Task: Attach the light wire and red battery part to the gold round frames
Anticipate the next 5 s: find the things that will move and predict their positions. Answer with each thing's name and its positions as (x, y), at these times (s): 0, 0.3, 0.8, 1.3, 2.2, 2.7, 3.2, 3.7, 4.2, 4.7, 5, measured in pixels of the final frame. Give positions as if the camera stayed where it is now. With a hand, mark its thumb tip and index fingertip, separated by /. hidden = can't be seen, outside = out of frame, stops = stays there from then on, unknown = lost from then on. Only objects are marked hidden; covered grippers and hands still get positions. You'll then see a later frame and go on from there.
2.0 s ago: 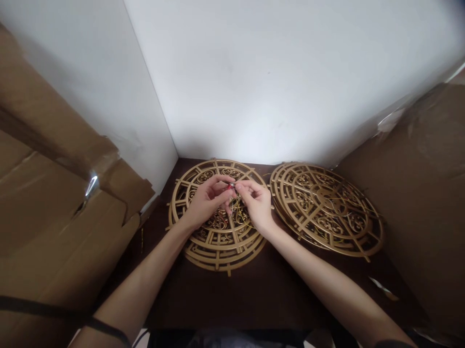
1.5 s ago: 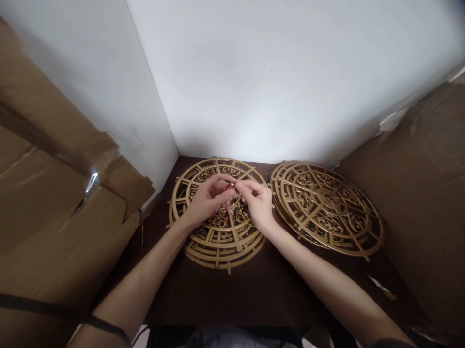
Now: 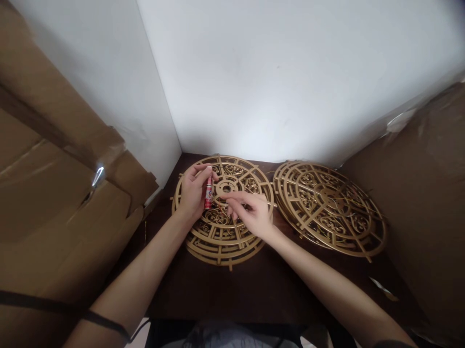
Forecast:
red cylindrical battery: (209, 192) (212, 190) (212, 191) (212, 191) (216, 196) stops
thin light wire: (221, 195) (217, 205) (217, 205) (217, 205) (220, 210) stops
left hand: (215, 169)/(210, 168) (214, 168)/(207, 170) (213, 167)/(206, 170) (212, 168)/(206, 170) (218, 173)/(209, 172) (221, 175)/(213, 174) stops
right hand: (230, 201)/(222, 199) (220, 210)/(215, 212) (220, 209)/(216, 212) (219, 210)/(216, 211) (222, 209)/(228, 219) (221, 212)/(229, 221) (221, 212)/(230, 221) (221, 213)/(233, 224) (221, 212)/(233, 224) (220, 213)/(233, 225) (225, 210)/(235, 224)

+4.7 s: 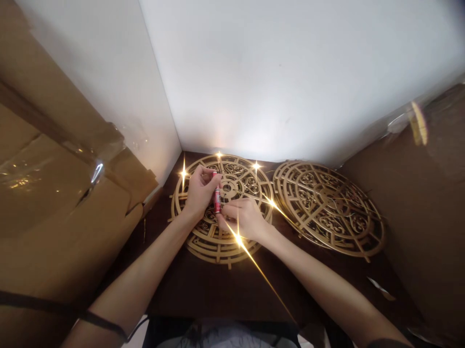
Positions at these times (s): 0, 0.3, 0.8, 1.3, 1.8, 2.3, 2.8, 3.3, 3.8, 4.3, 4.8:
red cylindrical battery: (217, 199) (215, 198) (214, 207) (209, 217) (207, 205) (208, 206) (210, 203) (210, 203) (210, 203) (211, 204) (215, 210)
thin light wire: (219, 214) (222, 211) (237, 181) (244, 190) (236, 182) (235, 181) (231, 183) (229, 189) (244, 180) (239, 181) (235, 192)
left hand: (223, 175)/(214, 175) (222, 174)/(214, 172) (233, 185)/(235, 182) (243, 201)/(243, 208) (226, 172)/(227, 180) (226, 172)/(227, 179) (224, 170)/(224, 177) (225, 171)/(226, 177) (224, 171)/(227, 173) (228, 174)/(229, 177) (237, 187)/(237, 187)
right hand: (220, 212)/(233, 224) (224, 209)/(235, 223) (246, 182)/(236, 186) (255, 188)/(243, 191) (244, 185)/(244, 178) (243, 189)/(237, 186) (240, 182)/(232, 182) (233, 191)/(230, 190) (251, 182)/(250, 175) (247, 184)/(241, 184) (234, 194)/(231, 203)

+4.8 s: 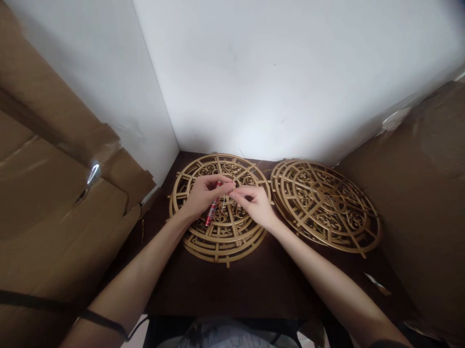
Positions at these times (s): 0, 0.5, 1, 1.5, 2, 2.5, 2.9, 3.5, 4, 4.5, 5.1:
red cylindrical battery: (212, 210) (210, 204) (213, 207) (213, 208) (213, 208) (213, 208) (213, 208) (215, 207) (198, 194) (212, 194) (219, 203)
thin light wire: (232, 191) (227, 193) (232, 188) (232, 186) (233, 185) (232, 187) (232, 186) (233, 185) (235, 183) stops
left hand: (233, 186)/(234, 187) (227, 177)/(223, 178) (233, 186)/(229, 187) (233, 186)/(232, 184) (233, 185)/(231, 185) (232, 185)/(232, 183) (232, 186)/(231, 186) (231, 182)/(230, 185) (200, 158)/(203, 172) (221, 176)/(214, 169) (235, 186)/(235, 179)
right hand: (231, 193)/(229, 202) (229, 196)/(229, 206) (233, 189)/(231, 191) (231, 189)/(230, 192) (234, 185)/(232, 186) (230, 189)/(230, 191) (232, 187)/(230, 188) (234, 185)/(234, 187) (237, 182)/(237, 185) (242, 179)/(242, 182) (241, 181)/(238, 183)

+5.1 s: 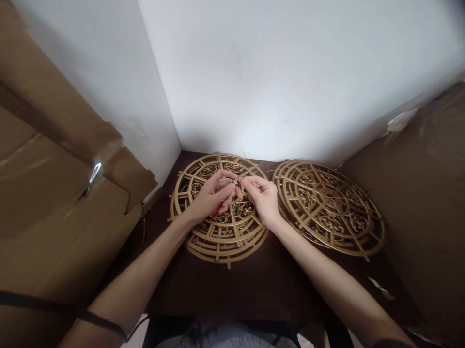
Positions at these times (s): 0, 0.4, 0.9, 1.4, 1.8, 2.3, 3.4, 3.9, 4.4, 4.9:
red cylindrical battery: (220, 203) (220, 203) (219, 205) (217, 207) (216, 208) (215, 211) (215, 210) (215, 209) (220, 207) (214, 198)
left hand: (237, 186)/(237, 180) (238, 186)/(236, 178) (237, 185)/(234, 181) (238, 185)/(232, 182) (237, 187)/(232, 183) (240, 190)/(238, 184) (236, 187)/(231, 182) (237, 185)/(230, 182) (235, 183)/(229, 180) (223, 173)/(216, 172)

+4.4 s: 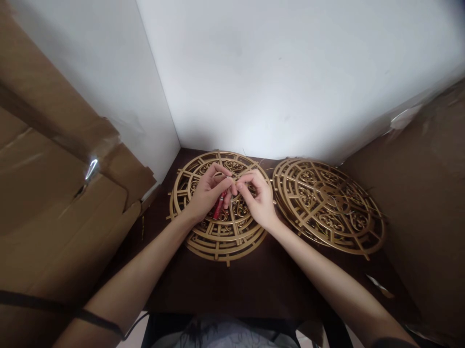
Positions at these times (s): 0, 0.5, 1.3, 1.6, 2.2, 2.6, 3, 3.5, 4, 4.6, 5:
red cylindrical battery: (219, 205) (213, 196) (209, 189) (210, 189) (213, 190) stops
thin light wire: (236, 182) (239, 181) (215, 204) stops
left hand: (234, 181)/(229, 178) (222, 170)/(215, 170) (211, 164)/(202, 170) (211, 164)/(202, 170) (212, 166)/(203, 170) (215, 167)/(206, 171) (217, 167)/(208, 170) stops
right hand: (240, 184)/(239, 188) (248, 183)/(245, 184) (218, 207)/(215, 207) (219, 213)/(214, 211) (221, 209)/(221, 210) (223, 208)/(225, 212) (222, 211)/(210, 209) (220, 213)/(210, 214) stops

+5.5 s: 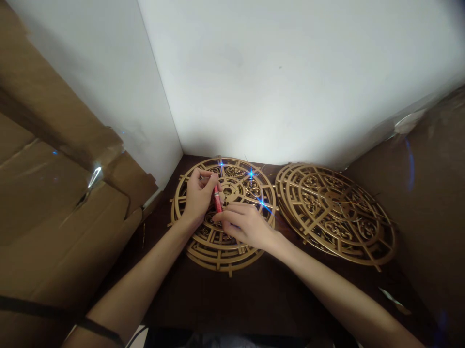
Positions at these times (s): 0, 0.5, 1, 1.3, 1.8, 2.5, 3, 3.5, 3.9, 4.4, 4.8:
thin light wire: (220, 213) (221, 212) (221, 213) (221, 212) (221, 212) (221, 213) (221, 213) (219, 211) (225, 195) (233, 194) (224, 193)
right hand: (222, 222)/(214, 222) (222, 221)/(213, 222) (222, 222)/(214, 223) (222, 222)/(215, 223) (223, 221)/(214, 223) (223, 221)/(216, 223) (223, 222)/(215, 224) (225, 220)/(213, 219) (238, 210)/(239, 202) (250, 197)/(239, 197) (232, 202)/(222, 192)

